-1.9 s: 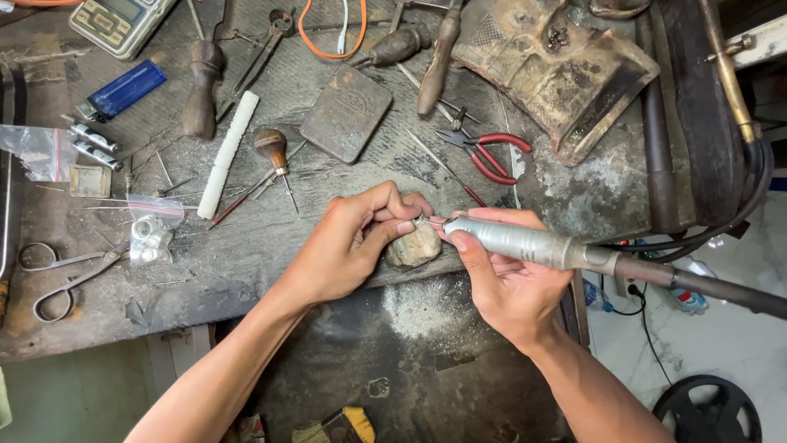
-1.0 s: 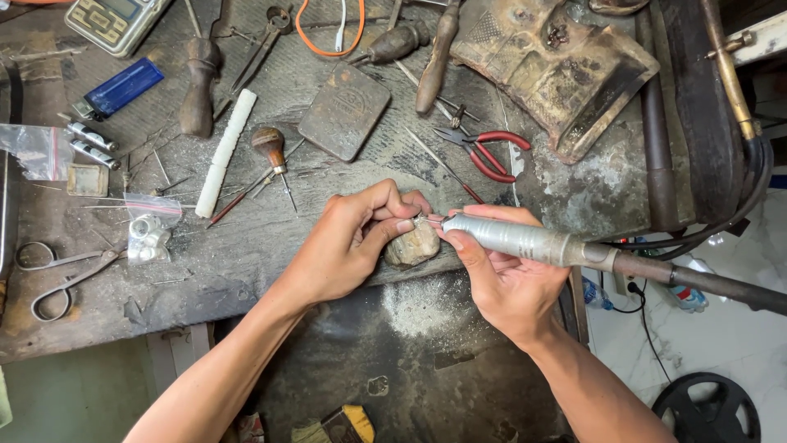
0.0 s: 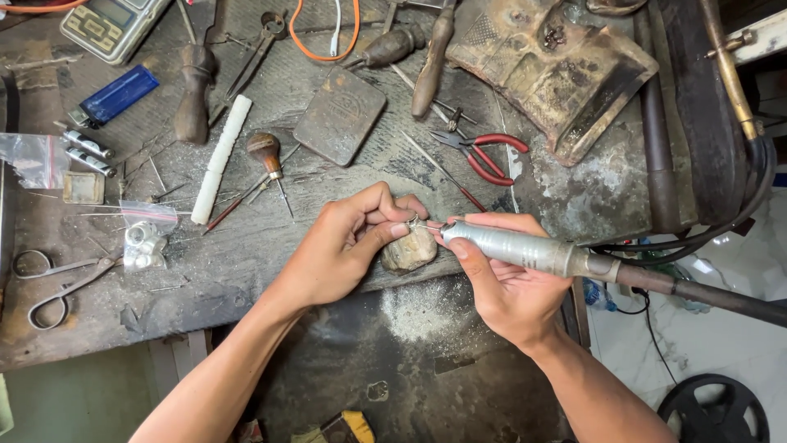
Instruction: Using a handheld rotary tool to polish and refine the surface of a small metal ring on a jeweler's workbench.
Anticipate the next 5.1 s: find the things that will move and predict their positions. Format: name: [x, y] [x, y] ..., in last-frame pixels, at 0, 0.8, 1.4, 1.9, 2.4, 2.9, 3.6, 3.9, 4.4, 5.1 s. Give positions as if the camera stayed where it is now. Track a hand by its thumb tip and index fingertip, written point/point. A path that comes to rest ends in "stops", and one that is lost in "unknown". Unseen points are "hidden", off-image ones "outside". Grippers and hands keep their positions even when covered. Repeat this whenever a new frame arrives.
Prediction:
silver rotary tool handpiece: [526, 251] [522, 249] [520, 250] [564, 245] [537, 240] [523, 245] [515, 249] [516, 247] [519, 246] [512, 237]
left hand: [407, 226]/[400, 231] [409, 225]/[407, 230] [408, 226]/[408, 228] [402, 217]/[395, 220] [407, 218]/[403, 221] [406, 218]/[389, 226] [405, 218]/[388, 224] stops
right hand: [446, 241]/[460, 223] [439, 244]/[465, 219] [439, 241]/[459, 216] [510, 244]/[525, 216] [474, 238]/[489, 213] [462, 242]/[480, 218] [443, 244]/[464, 217] [446, 242]/[462, 214] [452, 238]/[470, 214] [437, 236]/[455, 212]

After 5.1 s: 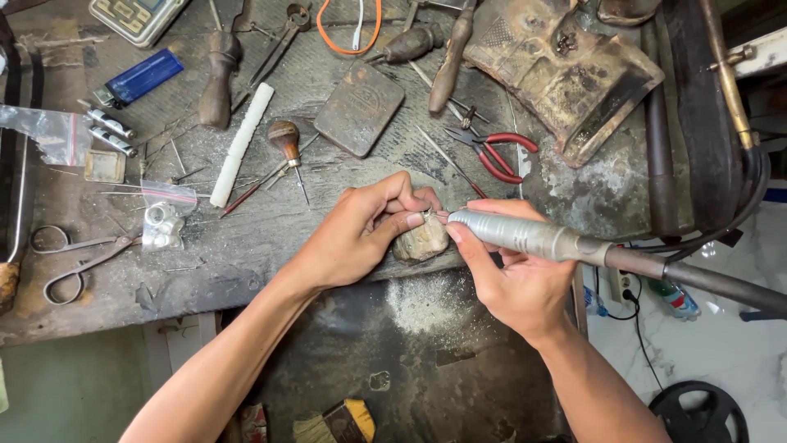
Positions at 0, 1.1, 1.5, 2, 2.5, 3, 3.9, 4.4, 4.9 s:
silver rotary tool handpiece: [526, 236] [529, 240] [534, 244] [530, 239] [529, 240] [530, 243] [544, 251] stops
small silver ring: [428, 214] [429, 213] [429, 211] [429, 212] [428, 213] [427, 213] [420, 199] [419, 195] [417, 193]
left hand: [420, 212]/[402, 217] [421, 211]/[403, 216] [422, 211]/[407, 216] [419, 211]/[402, 216] [418, 213]/[402, 217] [417, 214]/[400, 217] [419, 206]/[421, 191] [411, 197]/[414, 186] [405, 193]/[412, 185]
right hand: [453, 234]/[472, 210] [453, 234]/[469, 208] [464, 237]/[477, 213] [457, 232]/[471, 207] [454, 236]/[468, 209] [458, 236]/[473, 210] [480, 236]/[494, 215] [476, 242]/[488, 216] [478, 242]/[487, 216]

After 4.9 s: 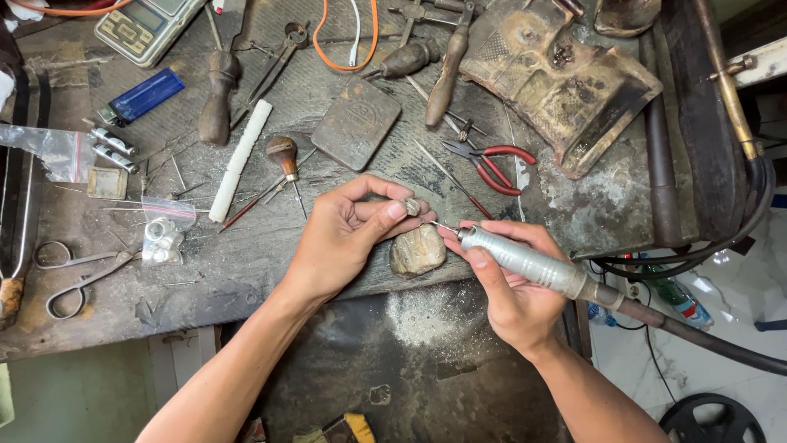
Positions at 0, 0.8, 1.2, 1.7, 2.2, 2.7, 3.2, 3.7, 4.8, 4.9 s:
silver rotary tool handpiece: [535, 266] [551, 245] [547, 244] [548, 243] [542, 247] [535, 252] [530, 250] [528, 244] [546, 255] [540, 255]
small silver ring: [412, 207] [410, 206] [411, 208] [414, 212] [420, 223] [424, 229] [425, 230] [424, 231] [418, 221] [418, 221]
left hand: [400, 207]/[407, 199] [397, 202]/[411, 199] [400, 204]/[414, 197] [407, 211]/[424, 196] [413, 229]/[424, 208] [415, 230]/[425, 227] [413, 228]/[406, 235] [413, 229]/[404, 238] [408, 227]/[409, 220] [410, 230]/[411, 219]
right hand: [473, 255]/[482, 230] [498, 241]/[519, 216] [495, 243]/[512, 219] [497, 241]/[511, 218] [481, 246]/[492, 225] [472, 249]/[489, 230] [460, 249]/[474, 222] [455, 248]/[472, 221] [485, 244]/[494, 220] [479, 246]/[487, 223]

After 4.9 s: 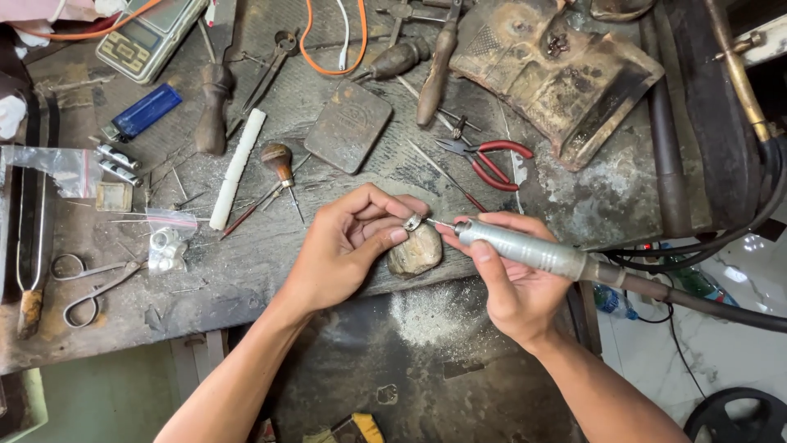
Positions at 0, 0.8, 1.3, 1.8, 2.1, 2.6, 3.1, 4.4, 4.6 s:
silver rotary tool handpiece: [535, 252] [536, 256] [524, 260] [526, 273] [523, 277] [527, 269] [539, 260] [540, 266] [538, 269]
small silver ring: [412, 223] [416, 225] [417, 225] [415, 226] [416, 226] [417, 226] [398, 210] stops
left hand: [404, 232]/[404, 221] [411, 231]/[417, 208] [413, 233]/[420, 203] [414, 233]/[422, 205] [413, 233]/[420, 205] [416, 236]/[419, 204] [397, 218]/[398, 190] [243, 177]/[212, 144] [237, 170]/[212, 140]
right hand: [473, 245]/[481, 222] [475, 250]/[480, 224] [468, 251]/[474, 227] [466, 262]/[467, 239] [465, 263]/[467, 243] [474, 257]/[481, 233] [475, 249]/[488, 222] [477, 251]/[490, 223] [477, 255]/[489, 225]

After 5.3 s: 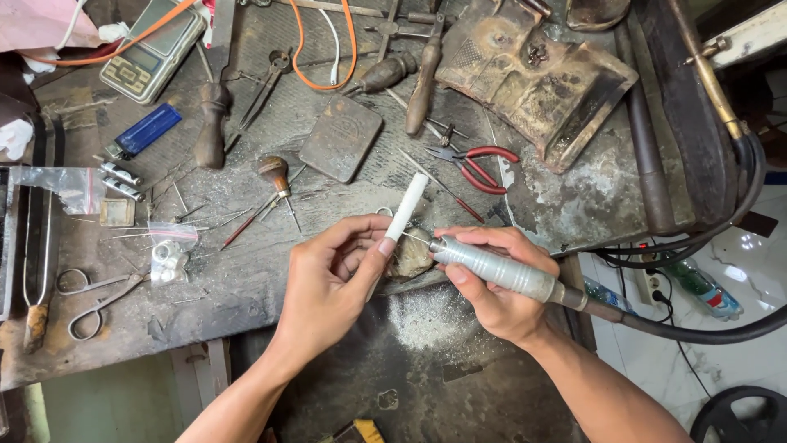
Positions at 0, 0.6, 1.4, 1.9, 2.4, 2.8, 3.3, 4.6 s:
silver rotary tool handpiece: [507, 273] [539, 237] [516, 243] [513, 244] [512, 247] [512, 247] [508, 244] [502, 237]
small silver ring: [384, 213] [384, 213] [412, 232] stops
white wax stick: [396, 229] [311, 199] stops
left hand: [388, 243]/[391, 223] [372, 226]/[384, 199] [401, 230]/[413, 224] [402, 231]/[405, 229] [404, 232]/[405, 232] [405, 233]/[404, 234] stops
right hand: [455, 268]/[464, 239] [491, 236]/[525, 196] [467, 241]/[481, 220] [461, 242]/[479, 222] [457, 245]/[474, 225] [457, 244]/[475, 223] [448, 241]/[470, 219] [437, 237]/[451, 217]

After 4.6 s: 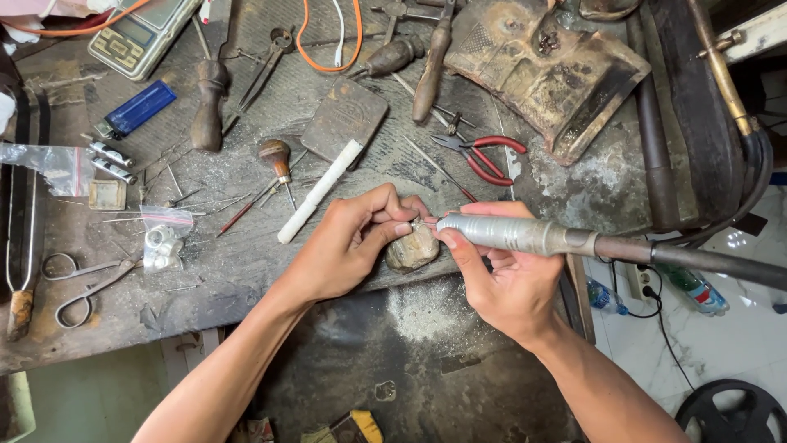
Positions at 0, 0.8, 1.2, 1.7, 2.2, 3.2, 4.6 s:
silver rotary tool handpiece: [514, 235] [512, 233] [514, 236] [567, 245] [532, 236] [522, 240] [524, 247]
right hand: [446, 234]/[462, 213] [445, 234]/[460, 216] [444, 235]/[458, 217] [508, 243]/[541, 220] [481, 238]/[489, 217] [459, 242]/[474, 216] [466, 239]/[478, 218]

